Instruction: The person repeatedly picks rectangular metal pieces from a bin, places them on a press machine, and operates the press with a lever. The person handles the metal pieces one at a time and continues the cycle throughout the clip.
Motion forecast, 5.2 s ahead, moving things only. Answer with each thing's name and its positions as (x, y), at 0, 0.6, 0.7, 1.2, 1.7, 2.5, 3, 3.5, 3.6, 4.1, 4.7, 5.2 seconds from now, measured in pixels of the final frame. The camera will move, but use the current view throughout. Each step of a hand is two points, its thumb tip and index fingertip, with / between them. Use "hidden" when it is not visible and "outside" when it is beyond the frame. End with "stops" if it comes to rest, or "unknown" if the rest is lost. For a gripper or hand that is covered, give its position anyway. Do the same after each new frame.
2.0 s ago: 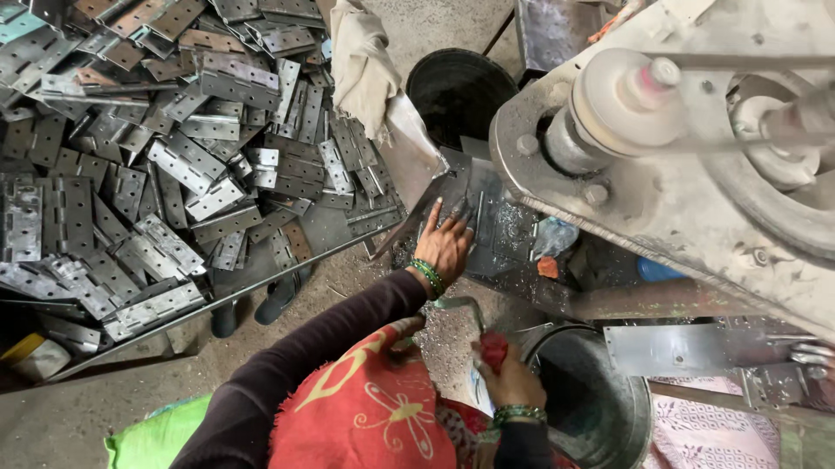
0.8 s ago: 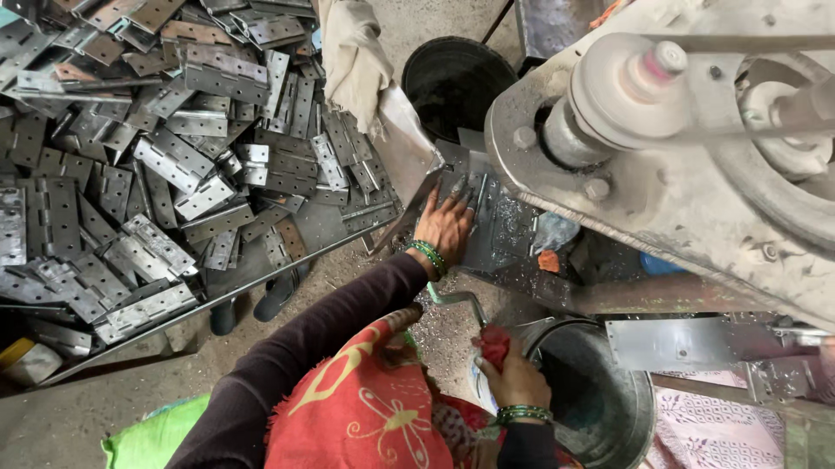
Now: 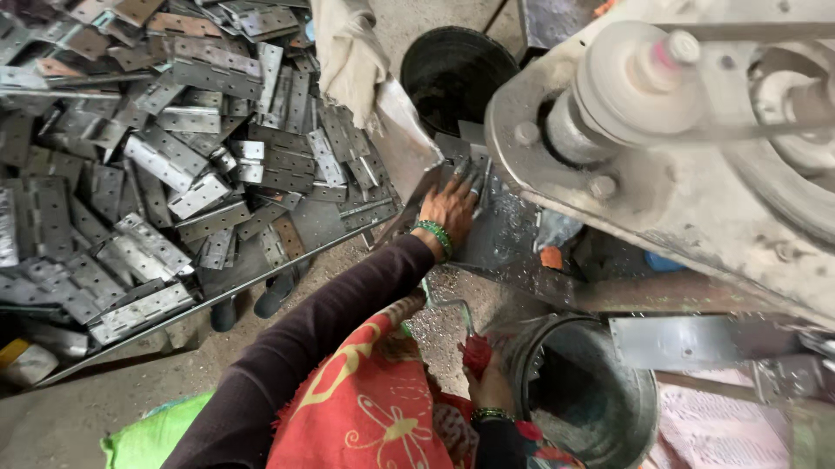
bent metal lever with red cloth grip: (476, 350) (489, 364) (483, 370) (484, 367) (483, 365) (485, 362) (501, 358) (506, 357) (500, 363) (507, 363) (504, 370) (489, 375)
steel hinge with holes: (484, 184) (477, 273) (481, 286) (500, 262) (501, 254) (484, 245) (486, 234) (488, 227) (489, 223) (486, 220) (486, 220) (489, 209)
left hand: (467, 207)/(471, 189) (461, 304)/(466, 273) (456, 300)/(469, 281) (498, 278)/(488, 247) (481, 286)/(499, 267) (480, 290)/(480, 263) (480, 264)/(476, 244) (476, 256)/(476, 244) (477, 252)/(478, 237) (468, 260)/(473, 241) (468, 271)/(473, 248) (476, 268)/(479, 253)
right hand: (465, 368)/(492, 349) (475, 383)/(503, 363) (471, 385)/(502, 364) (471, 380)/(500, 359) (470, 378)/(495, 358) (471, 378)/(496, 359) (485, 373)/(515, 356) (496, 386)/(524, 365) (487, 383)/(517, 362) (499, 391)/(525, 368) (496, 395)/(521, 373) (480, 396)/(511, 370)

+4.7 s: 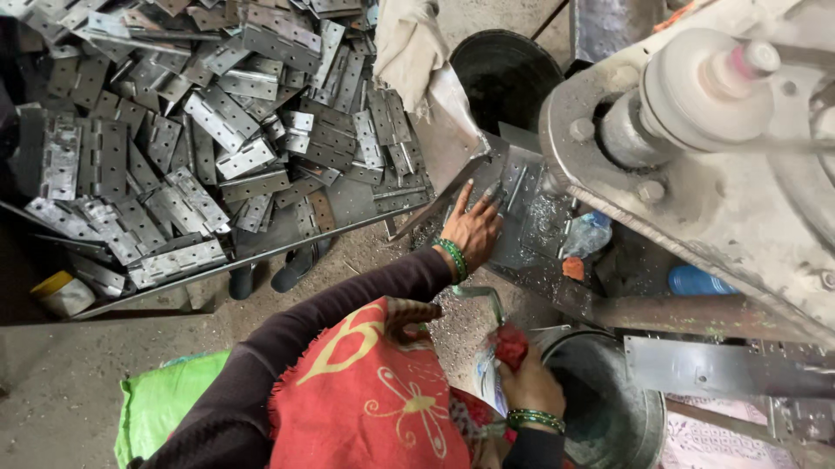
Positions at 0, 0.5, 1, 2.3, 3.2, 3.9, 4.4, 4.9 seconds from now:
bent metal lever with red cloth grip: (510, 344) (494, 351) (492, 364) (496, 359) (523, 337) (521, 341) (514, 350) (504, 352)
steel hinge with holes: (401, 147) (401, 147) (401, 147) (466, 233) (505, 238) (511, 227) (513, 222) (512, 220)
left hand: (489, 238)/(497, 218) (498, 236)/(502, 224) (482, 266)/(494, 241) (472, 243)/(467, 230) (495, 258)/(503, 231) (493, 251)/(495, 239) (500, 248)/(501, 234) (498, 248)/(502, 234)
right hand: (499, 366)/(526, 350) (482, 369)/(516, 350) (478, 380)/(506, 361) (483, 374)/(507, 363) (509, 348)/(537, 328) (507, 356)/(534, 350) (499, 366)/(529, 349) (492, 364)/(522, 343)

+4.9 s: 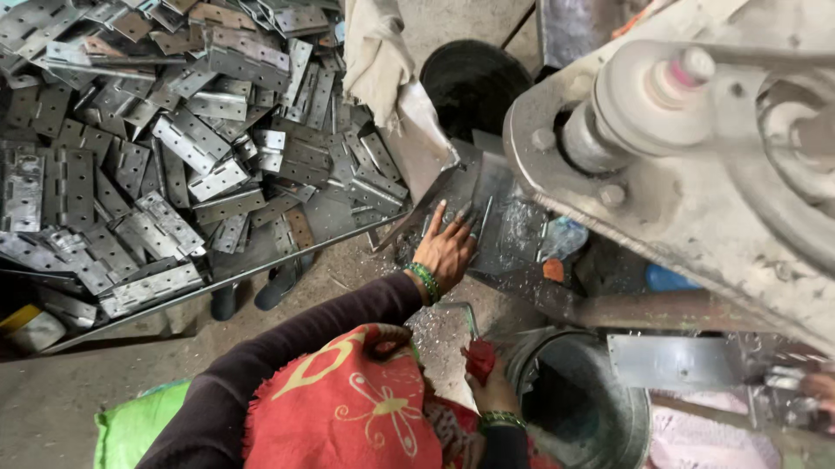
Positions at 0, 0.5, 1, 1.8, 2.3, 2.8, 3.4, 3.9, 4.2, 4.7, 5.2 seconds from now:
bent metal lever with red cloth grip: (480, 357) (475, 355) (476, 358) (475, 359) (475, 356) (475, 354) (493, 355) (473, 361) (474, 358) (495, 348) (494, 350)
steel hinge with holes: (483, 223) (482, 225) (487, 211) (486, 213) (490, 193) (495, 184) (483, 252) (503, 255) (486, 240) (486, 229) (486, 224)
left hand: (465, 252)/(469, 238) (464, 256)/(467, 243) (468, 237)/(474, 230) (466, 238)/(472, 229) (472, 222)/(475, 213) (479, 209)/(484, 196) (471, 294)/(472, 257) (502, 264)/(506, 252) (489, 275)/(489, 251) (480, 255)/(476, 236) (472, 258)/(468, 244)
right hand: (469, 370)/(498, 346) (462, 375)/(489, 362) (467, 374)/(499, 354) (464, 373)/(492, 354) (461, 373)/(488, 355) (468, 372)/(499, 350) (478, 375)/(506, 358) (456, 371)/(485, 359) (456, 368)/(484, 354) (482, 369)/(513, 349) (479, 365)/(508, 348)

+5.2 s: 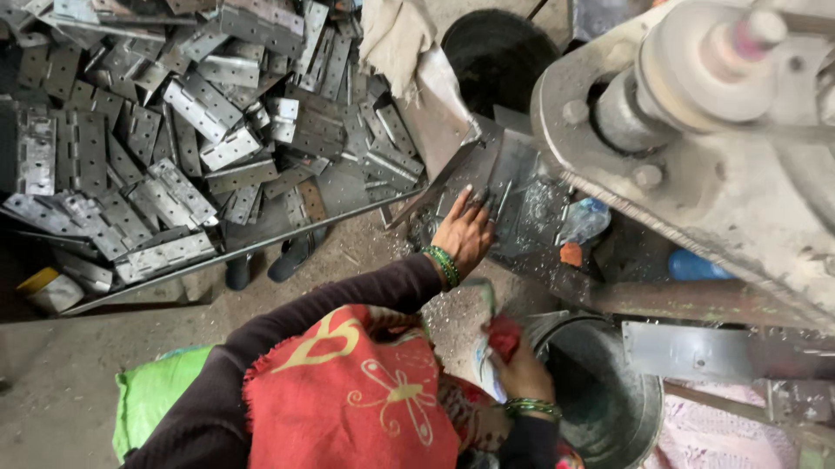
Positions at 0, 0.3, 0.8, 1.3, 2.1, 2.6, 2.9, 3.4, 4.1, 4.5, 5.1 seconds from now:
bent metal lever with red cloth grip: (504, 335) (491, 339) (506, 333) (501, 336) (500, 337) (499, 340) (487, 345) stops
steel hinge with holes: (502, 203) (502, 200) (506, 189) (504, 188) (513, 168) (512, 170) (513, 119) hidden hidden hidden hidden
steel hinge with holes: (394, 165) (394, 165) (394, 165) (394, 165) (394, 165) (394, 165) (394, 165) (392, 168) (469, 227) (499, 229) (505, 205)
left hand: (486, 239)/(482, 224) (491, 234)/(485, 220) (491, 220)/(488, 214) (481, 225)/(487, 212) (483, 216)/(493, 201) (481, 231)/(492, 219) (484, 225)/(491, 198) (384, 171)/(403, 147) (470, 227)/(462, 208) (497, 258)/(490, 217) (496, 236)/(496, 207)
right hand: (488, 349)/(519, 333) (477, 350)/(507, 343) (493, 355)/(521, 344) (488, 357)/(517, 344) (484, 359)/(513, 345) (486, 364)/(514, 348) (476, 361)/(506, 345) (476, 356)/(500, 346) (475, 357)/(503, 343) (472, 353)/(498, 343) (475, 347)/(505, 336)

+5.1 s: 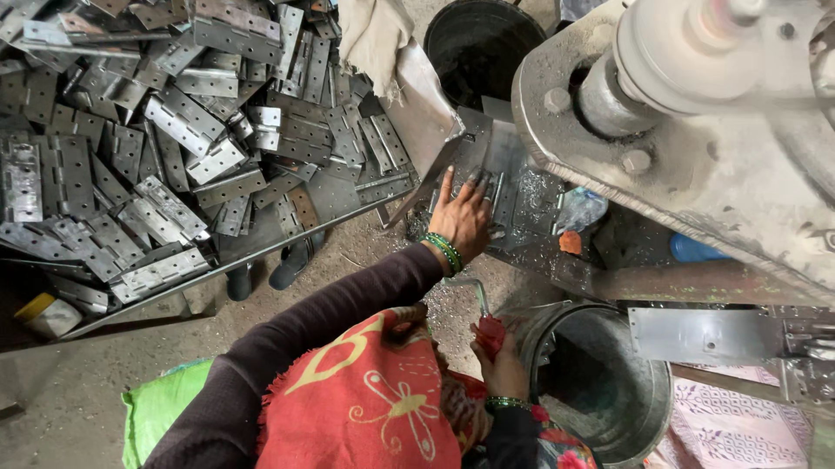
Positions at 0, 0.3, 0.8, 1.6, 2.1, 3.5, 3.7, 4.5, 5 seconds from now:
bent metal lever with red cloth grip: (489, 334) (507, 328) (493, 335) (506, 328) (503, 330) (504, 331) (486, 331) stops
steel hinge with holes: (497, 197) (496, 201) (495, 203) (495, 202) (493, 200) (505, 159) (503, 150) (494, 253) (493, 217)
left hand: (488, 230)/(486, 199) (480, 230)/(478, 209) (478, 232)/(477, 216) (480, 237)/(481, 216) (475, 229)/(481, 211) (484, 185)/(494, 165) (484, 182)/(493, 164) (489, 253)/(503, 239) (493, 242)/(495, 223)
right hand: (475, 344)/(505, 330) (492, 345)/(524, 334) (480, 349)/(511, 332) (491, 351)/(524, 331) (494, 354)/(519, 334) (493, 354)/(520, 336) (474, 349)/(502, 335) (472, 355)/(495, 340) (473, 350)/(497, 342)

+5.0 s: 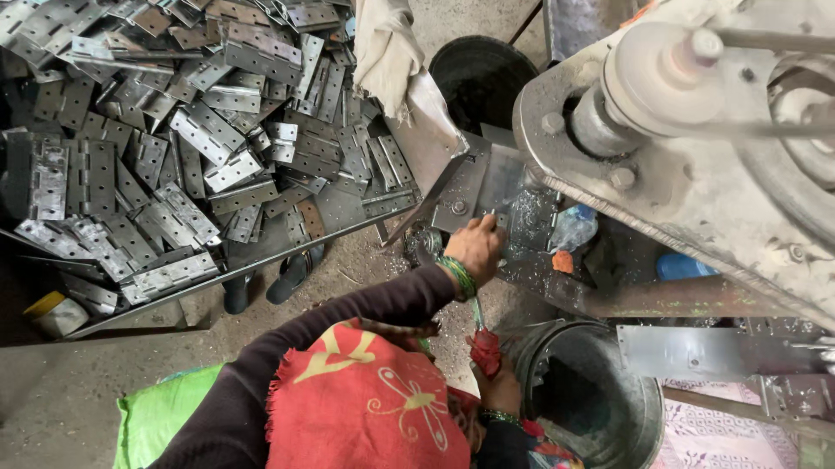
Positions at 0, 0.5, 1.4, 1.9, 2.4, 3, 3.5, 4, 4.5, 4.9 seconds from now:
bent metal lever with red cloth grip: (485, 349) (507, 331) (485, 344) (495, 345) (506, 338) (505, 337) (491, 346) stops
steel hinge with holes: (494, 229) (496, 213) (496, 211) (500, 199) (499, 192) (501, 183) (503, 179) hidden hidden hidden
steel hinge with holes: (389, 162) (389, 162) (389, 162) (389, 162) (389, 162) (389, 162) (389, 162) (389, 162) (391, 145) (391, 143)
left hand: (495, 252)/(497, 235) (486, 240)/(482, 222) (476, 239)/(481, 218) (481, 225)/(487, 212) (478, 223)/(488, 204) (477, 229)/(487, 208) (479, 231)/(489, 213) (444, 255)/(460, 235) (384, 167)/(398, 153) (393, 174)/(401, 168)
right hand: (471, 362)/(495, 354) (494, 348)/(526, 333) (472, 358)/(502, 345) (482, 360)/(516, 340) (496, 363)/(523, 347) (495, 360)/(524, 341) (479, 364)/(505, 347) (474, 364)/(495, 354) stops

